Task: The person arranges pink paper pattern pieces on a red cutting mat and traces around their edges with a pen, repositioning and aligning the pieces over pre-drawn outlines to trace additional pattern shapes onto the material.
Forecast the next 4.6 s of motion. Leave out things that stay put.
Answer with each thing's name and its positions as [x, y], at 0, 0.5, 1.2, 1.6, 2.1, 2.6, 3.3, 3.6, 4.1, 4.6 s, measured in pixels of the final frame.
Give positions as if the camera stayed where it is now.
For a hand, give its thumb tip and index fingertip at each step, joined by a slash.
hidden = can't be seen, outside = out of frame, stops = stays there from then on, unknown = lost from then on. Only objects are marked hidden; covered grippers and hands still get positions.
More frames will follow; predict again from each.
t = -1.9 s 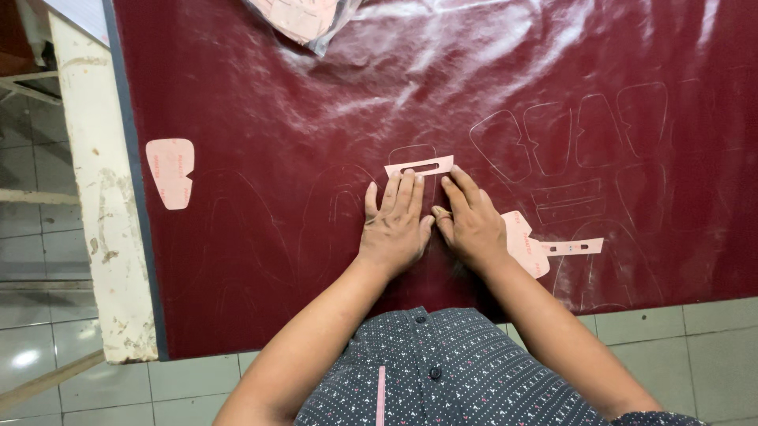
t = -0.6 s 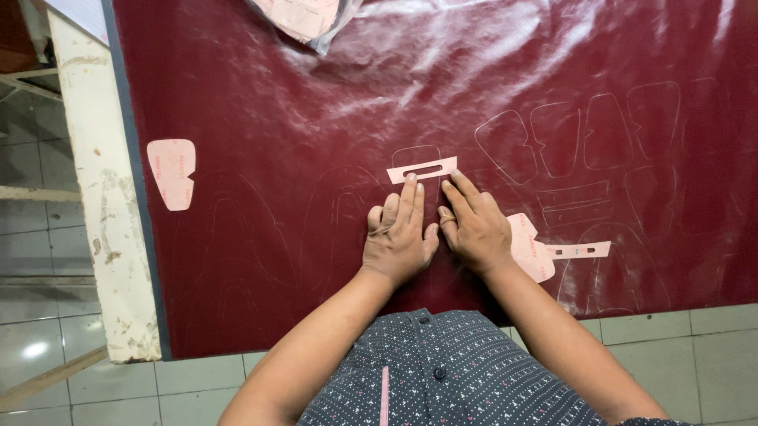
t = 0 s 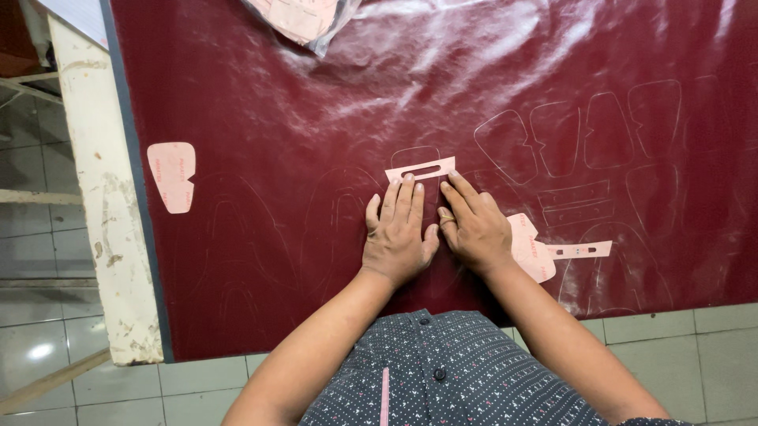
thin gold pen: [447, 220] [447, 221] [566, 243] [634, 256] [639, 268] stops
right hand: [441, 209]/[444, 185] [442, 209]/[446, 186] [466, 213]/[466, 193] [617, 247]/[638, 234] [630, 258]/[650, 243] [628, 255]/[641, 244] [628, 253]/[644, 247] stops

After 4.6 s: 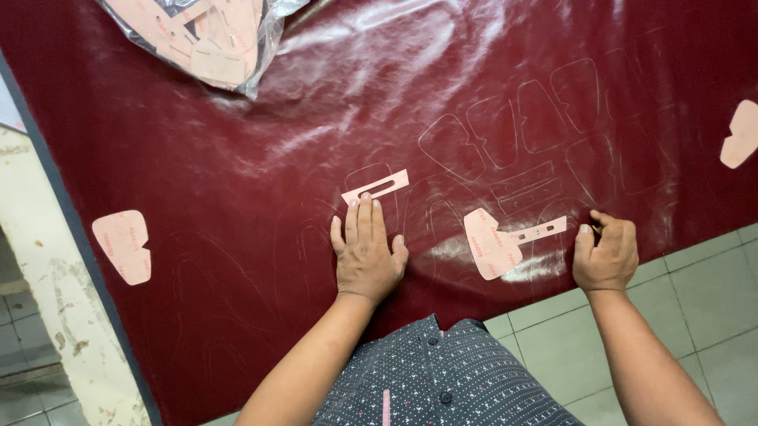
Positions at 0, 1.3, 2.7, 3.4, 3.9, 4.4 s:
thin gold pen: [595, 230] hidden hidden hidden [528, 242] hidden
left hand: [400, 241]/[371, 202] [400, 239]/[370, 201] [399, 240]/[367, 202] [398, 241]/[368, 202] [400, 238]/[373, 201] [205, 249]/[157, 245]
right hand: [584, 223]/[596, 212] outside [537, 218]/[543, 201] [543, 221]/[547, 203] [517, 257]/[527, 225] [497, 261]/[507, 219]

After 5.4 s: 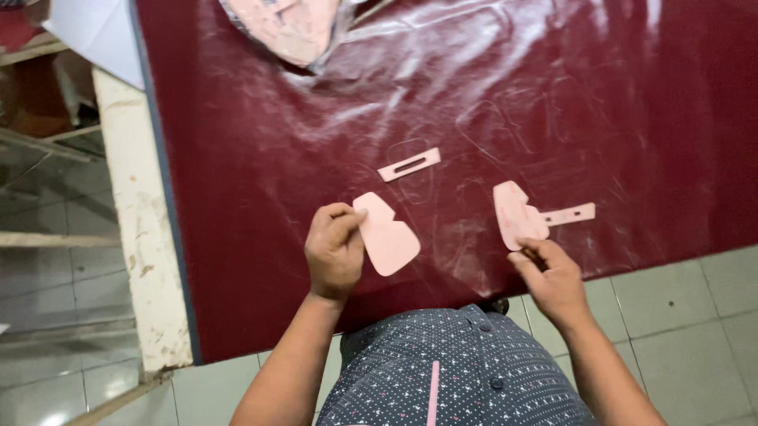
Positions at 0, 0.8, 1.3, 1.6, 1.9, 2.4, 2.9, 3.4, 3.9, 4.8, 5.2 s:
pink notched paper pattern piece: [386, 235] [632, 267] [721, 307] [738, 296] outside outside [748, 163] [702, 176] [696, 176] [697, 174] [701, 151]
thin gold pen: hidden hidden hidden hidden hidden hidden hidden [740, 154] [736, 150] [740, 148] [757, 128]
left hand: [359, 222]/[361, 213] [544, 242]/[545, 226] [560, 166]/[547, 139] [559, 167]/[546, 140] [579, 153]/[564, 126] [635, 136]/[621, 115] [744, 153]/[721, 144] [691, 124]/[670, 97] [679, 129]/[660, 102] [670, 129]/[648, 102] [615, 133]/[585, 118]
right hand: [517, 257]/[522, 242] [633, 292]/[626, 289] [729, 331]/[719, 328] [754, 322]/[741, 319] outside outside outside [729, 168]/[715, 171] [724, 168]/[711, 171] [727, 166]/[710, 169] [735, 144]/[716, 146]

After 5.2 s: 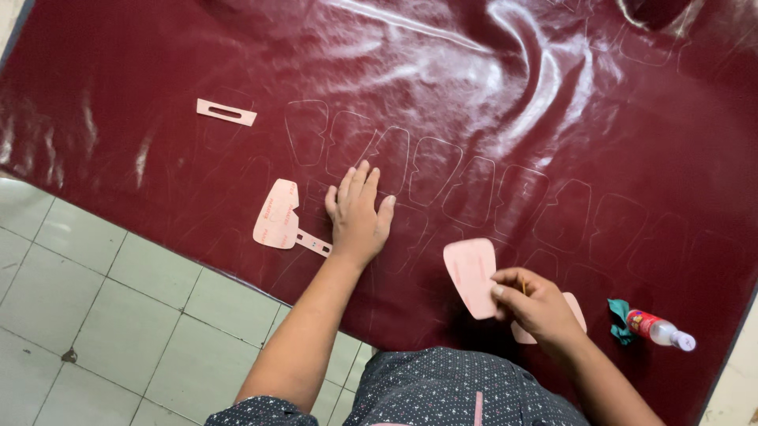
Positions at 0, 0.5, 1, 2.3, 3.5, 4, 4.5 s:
pink notched paper pattern piece: [473, 276] [414, 222] [304, 151] [482, 301] [268, 147] stops
thin gold pen: [523, 288] hidden hidden hidden [473, 285] [437, 204] [368, 174]
left hand: [393, 202]/[377, 172] [397, 212]/[393, 182] [290, 140]/[284, 122] [462, 288]/[465, 287] [252, 152]/[247, 144] stops
right hand: [495, 287]/[489, 282] [490, 286]/[481, 277] [577, 369]/[568, 362] [516, 338]/[506, 317] [467, 293]/[468, 262] [430, 216]/[440, 178] [369, 186]/[365, 149]

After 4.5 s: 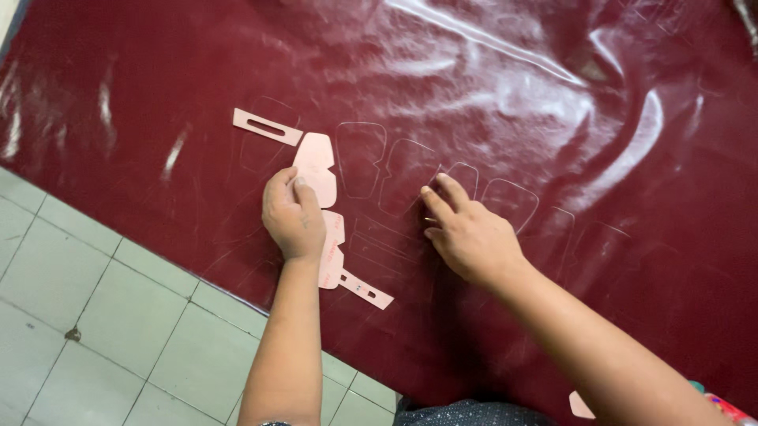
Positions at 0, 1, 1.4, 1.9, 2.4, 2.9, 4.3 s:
pink notched paper pattern piece: [314, 170] [480, 247] [724, 423] outside outside outside outside
thin gold pen: [431, 220] hidden hidden hidden hidden outside outside
left hand: [298, 180]/[294, 170] [459, 256]/[466, 234] outside/[707, 402] outside outside outside outside
right hand: [431, 234]/[430, 190] outside/[602, 397] outside outside outside outside outside

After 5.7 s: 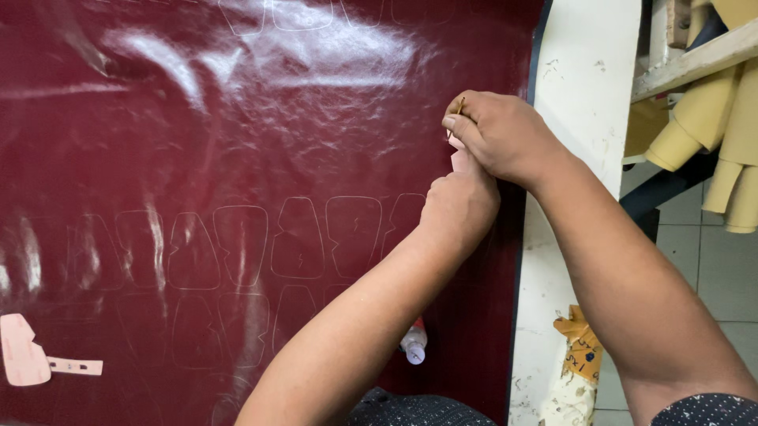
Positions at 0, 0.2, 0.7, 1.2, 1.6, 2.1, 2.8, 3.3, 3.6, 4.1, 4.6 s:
pink notched paper pattern piece: [462, 151] [461, 149] [477, 138] [477, 144] [476, 144] [475, 141] [474, 135] [463, 147] [443, 120] [414, 146] [416, 144]
thin gold pen: [456, 117] [457, 112] [514, 94] [507, 188] [486, 185] [476, 152] [481, 143] [471, 163] [465, 174] [456, 192] [454, 192]
left hand: [482, 180]/[461, 152] [475, 179]/[464, 150] [471, 169]/[476, 140] [459, 171]/[468, 158] [448, 156]/[466, 141] [453, 154]/[466, 117] [460, 166]/[463, 115] [452, 189]/[440, 122] [398, 146]/[381, 105] [395, 178]/[397, 143] [396, 175]/[399, 140]
right hand: [448, 116]/[450, 120] [451, 111]/[453, 114] [507, 91]/[508, 90] [497, 191]/[498, 188] [477, 190]/[480, 184] [466, 155]/[467, 151] [470, 141]/[470, 142] [465, 165]/[489, 109] [469, 145]/[484, 134] [441, 192]/[442, 170] [440, 193]/[443, 168]

